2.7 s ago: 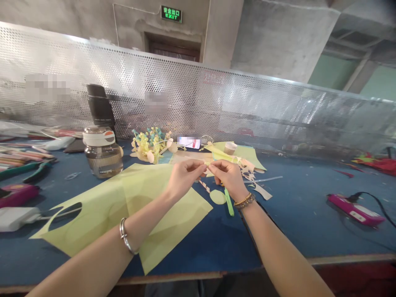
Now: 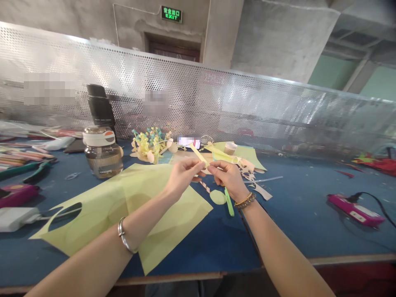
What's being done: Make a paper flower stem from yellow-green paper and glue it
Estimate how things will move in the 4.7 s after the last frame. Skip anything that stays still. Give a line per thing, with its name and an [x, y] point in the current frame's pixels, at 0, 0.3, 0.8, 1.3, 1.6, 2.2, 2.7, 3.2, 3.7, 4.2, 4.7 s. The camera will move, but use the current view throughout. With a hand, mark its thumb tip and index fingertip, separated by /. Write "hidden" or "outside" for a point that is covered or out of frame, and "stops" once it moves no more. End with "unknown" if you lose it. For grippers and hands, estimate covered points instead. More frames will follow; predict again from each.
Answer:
narrow yellow-green paper strip: [200, 156] [200, 158] [206, 161] [206, 166] [205, 164] [205, 164] [206, 165] [207, 165] [207, 164] [211, 171] [206, 167]

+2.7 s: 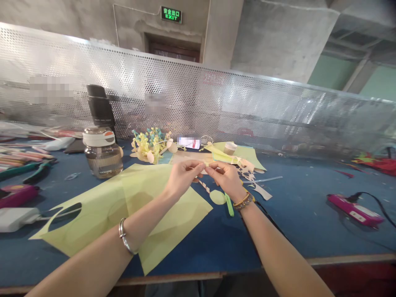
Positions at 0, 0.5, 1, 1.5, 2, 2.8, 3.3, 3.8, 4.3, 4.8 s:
right hand: [206, 168]/[207, 172] [208, 167]/[206, 173] [209, 166]/[207, 174] [211, 162]/[206, 168] [207, 168]/[204, 169] [209, 166]/[208, 169] [208, 166]/[206, 169] [209, 166]/[208, 169] [210, 165]/[207, 168] [212, 162]/[211, 165]

